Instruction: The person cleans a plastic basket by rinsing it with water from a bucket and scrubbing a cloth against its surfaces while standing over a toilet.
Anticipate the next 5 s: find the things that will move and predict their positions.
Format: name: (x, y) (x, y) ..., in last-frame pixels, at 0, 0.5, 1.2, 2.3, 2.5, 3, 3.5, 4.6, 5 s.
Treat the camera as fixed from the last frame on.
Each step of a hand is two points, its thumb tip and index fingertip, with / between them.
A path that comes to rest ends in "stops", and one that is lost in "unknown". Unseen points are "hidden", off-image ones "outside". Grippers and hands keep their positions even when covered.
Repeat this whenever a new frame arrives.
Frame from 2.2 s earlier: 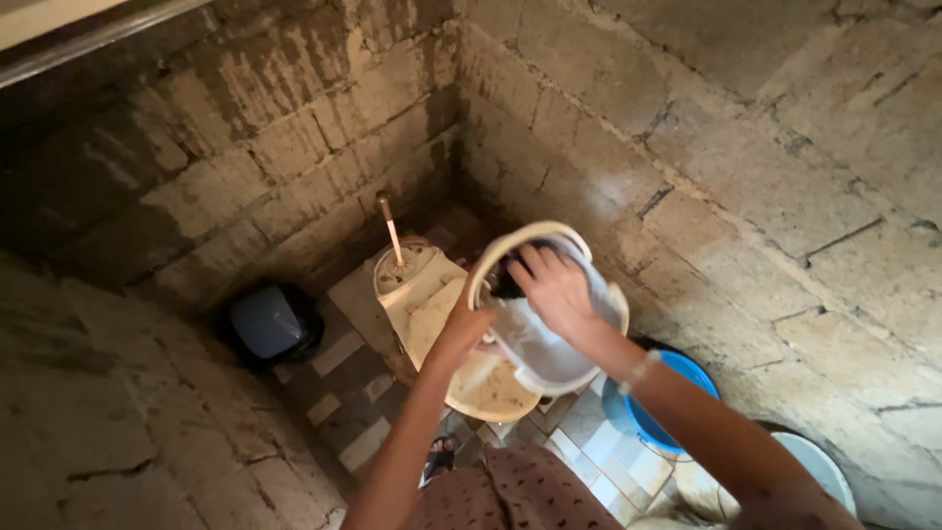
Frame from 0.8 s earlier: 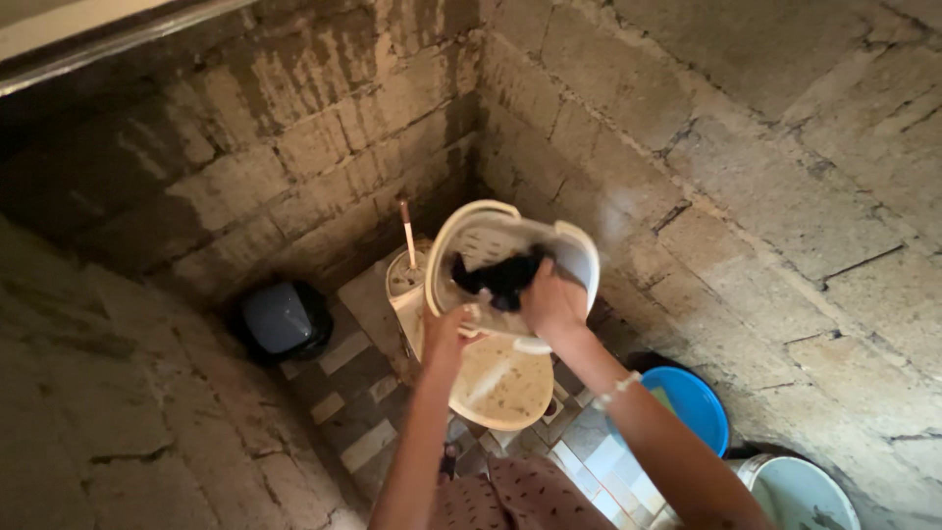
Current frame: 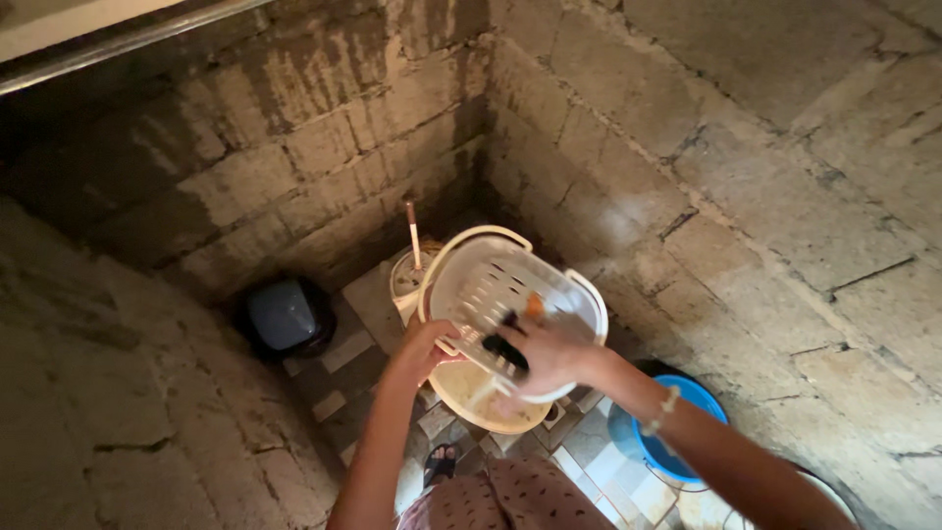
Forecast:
white plastic basket: (512, 306) (514, 345) (496, 289) (497, 287) (490, 288) (484, 289) (461, 292) (448, 290) (460, 285)
black cloth: (508, 344) (572, 293) (578, 267) (490, 279) (515, 241) (505, 236) (528, 250) (490, 286) (523, 274)
left hand: (454, 332)/(443, 285) (429, 282)/(452, 282) (448, 255)/(451, 287) (421, 285)/(437, 286) (413, 289)/(429, 284) (402, 295)/(420, 290) (383, 294)/(402, 294) (400, 283)/(416, 293) (420, 277)/(430, 313)
right hand: (505, 403)/(488, 333) (541, 324)/(531, 299) (587, 253)/(575, 244) (478, 277)/(492, 278) (503, 214)/(511, 212) (489, 216)/(497, 212) (508, 235)/(523, 241) (483, 275)/(491, 281) (511, 252)/(520, 263)

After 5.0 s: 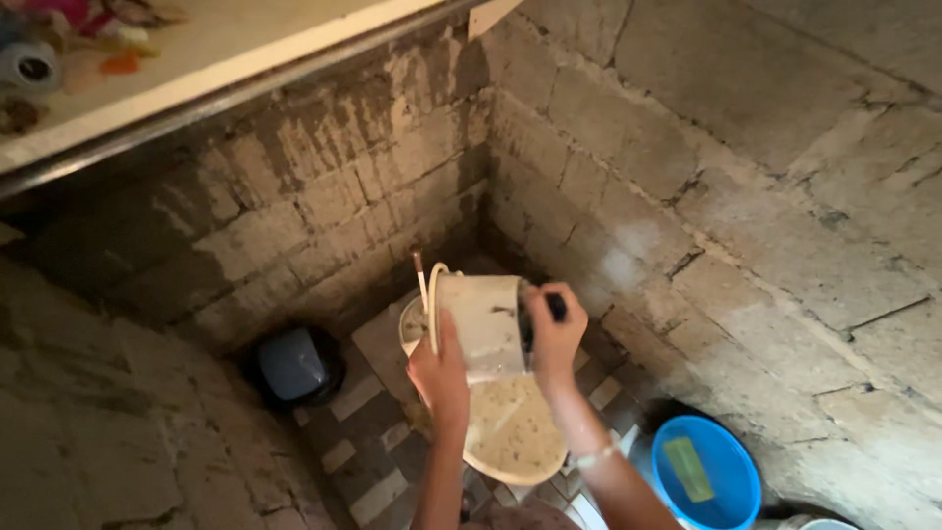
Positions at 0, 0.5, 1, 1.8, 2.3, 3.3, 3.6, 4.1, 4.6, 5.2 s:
white plastic basket: (481, 325) (501, 339) (511, 346) (514, 347) (504, 351) (517, 357) (505, 350) (519, 339) (506, 344) (539, 341)
black cloth: (542, 315) (520, 292) (532, 291) (532, 317) (508, 328) (511, 305) (484, 293) (489, 307) (506, 309) (560, 331)
left hand: (443, 318)/(451, 354) (488, 338)/(479, 354) (486, 345)/(484, 352) (496, 337)/(493, 357) (487, 334)/(481, 347) (449, 322)/(467, 333) (462, 321)/(471, 343) (449, 322)/(450, 313) (459, 325)/(459, 314) (515, 338)/(533, 337)
right hand: (530, 294)/(538, 304) (510, 281)/(527, 280) (515, 283)/(533, 283) (519, 305)/(535, 306) (497, 313)/(511, 309) (459, 341)/(470, 331) (477, 277)/(487, 275) (460, 316)/(467, 308) (478, 341)/(483, 295) (550, 333)/(572, 327)

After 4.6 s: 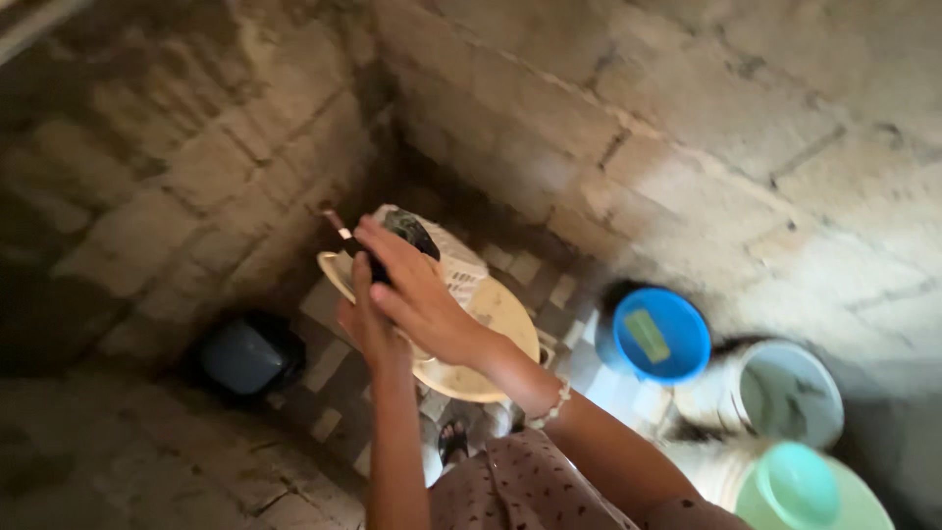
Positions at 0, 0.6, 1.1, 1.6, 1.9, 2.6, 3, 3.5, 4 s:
white plastic basket: (427, 272) (462, 257) (431, 249) (409, 219) (434, 197) (422, 204) (424, 186) (474, 228) (438, 256)
black cloth: (400, 243) (472, 248) (419, 234) (455, 181) (389, 279) (505, 173) (450, 250) (500, 124) (413, 243)
left hand: (367, 269)/(367, 255) (435, 263)/(455, 255) (391, 263)/(408, 246) (364, 266)/(385, 243) (382, 268)/(403, 245) (363, 265)/(392, 230) (356, 248)/(393, 217) (378, 243)/(393, 229) (396, 231)/(394, 241)
right hand: (376, 290)/(371, 233) (463, 252)/(483, 240) (417, 220)/(429, 207) (447, 181)/(454, 154) (393, 285)/(393, 251) (517, 147)/(532, 133) (467, 246)/(474, 219) (476, 114)/(478, 124) (395, 246)/(411, 234)

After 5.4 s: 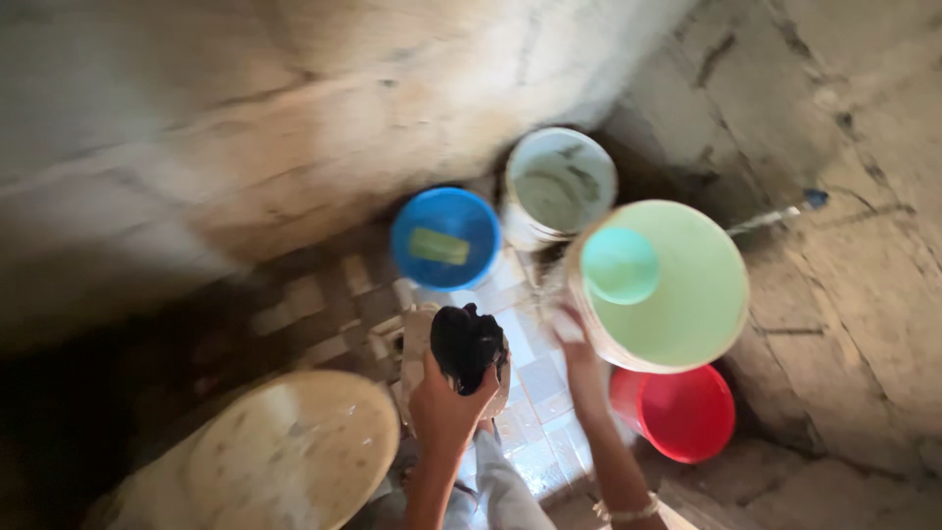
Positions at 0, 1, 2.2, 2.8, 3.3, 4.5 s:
white plastic basket: (442, 371) (533, 309) outside outside outside (374, 359)
black cloth: (465, 344) (555, 301) outside outside outside (353, 350)
green plastic water dipper: (620, 265) (604, 312) outside outside outside (617, 256)
left hand: (494, 369)/(447, 347) (577, 316)/(547, 308) outside outside outside (379, 360)/(348, 361)
right hand: (562, 324)/(563, 302) (617, 323)/(613, 330) outside outside outside (640, 286)/(643, 263)

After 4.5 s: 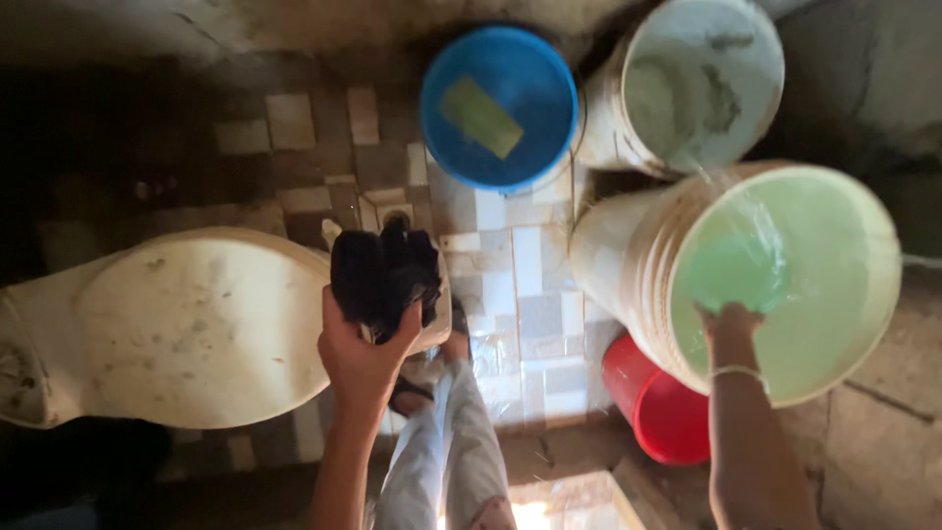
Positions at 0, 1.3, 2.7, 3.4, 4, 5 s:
white plastic basket: (409, 302) (265, 372) (5, 451) (512, 374) (468, 386) (111, 360)
black cloth: (384, 275) (216, 364) outside (565, 371) (493, 354) hidden
green plastic water dipper: (732, 269) (495, 278) (231, 17) (713, 350) (686, 353) outside
left hand: (417, 307)/(371, 287) (268, 386)/(203, 378) (51, 448)/outside (578, 407)/(542, 361) (513, 385)/(468, 346) (106, 272)/(72, 268)
right hand: (744, 322)/(764, 297) (528, 299)/(525, 268) (281, 96)/(248, 45) (718, 388)/(767, 365) (672, 410)/(689, 370) outside

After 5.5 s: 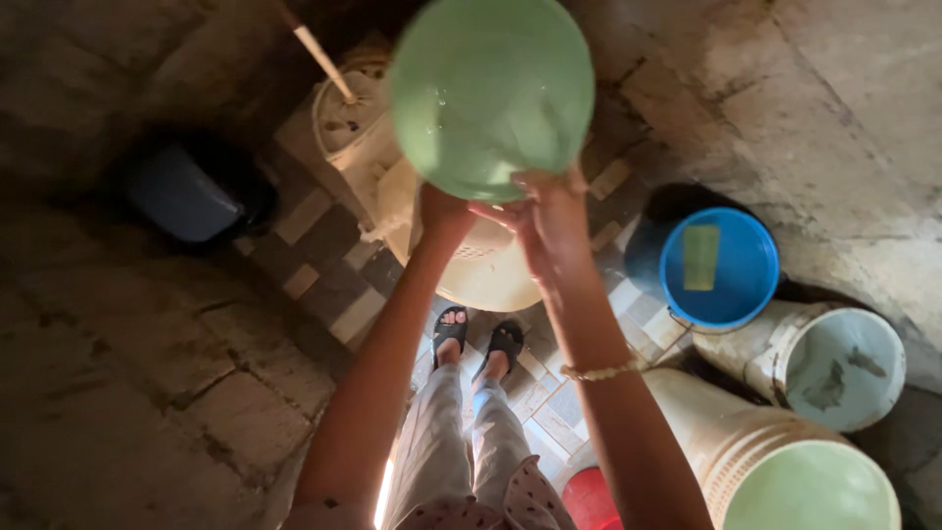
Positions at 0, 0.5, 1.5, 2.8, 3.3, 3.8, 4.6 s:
white plastic basket: (459, 228) (485, 238) (443, 258) (322, 168) (325, 99) (422, 38) (376, 68)
black cloth: hidden hidden (398, 217) (324, 140) (275, 109) (442, 107) (476, 78)
green plastic water dipper: (490, 94) (551, 109) outside hidden hidden hidden hidden
left hand: (488, 172)/(468, 148) (465, 152)/(439, 138) (398, 223)/(388, 204) (288, 141)/(288, 124) (294, 92)/(289, 63) (378, 27)/(375, 11) (387, 10)/(413, 2)
right hand: (517, 174)/(544, 117) (546, 206)/(572, 154) (746, 504)/(749, 472) (301, 59)/(337, 73) (249, 85)/(298, 55) (466, 65)/outside (499, 20)/(509, 17)

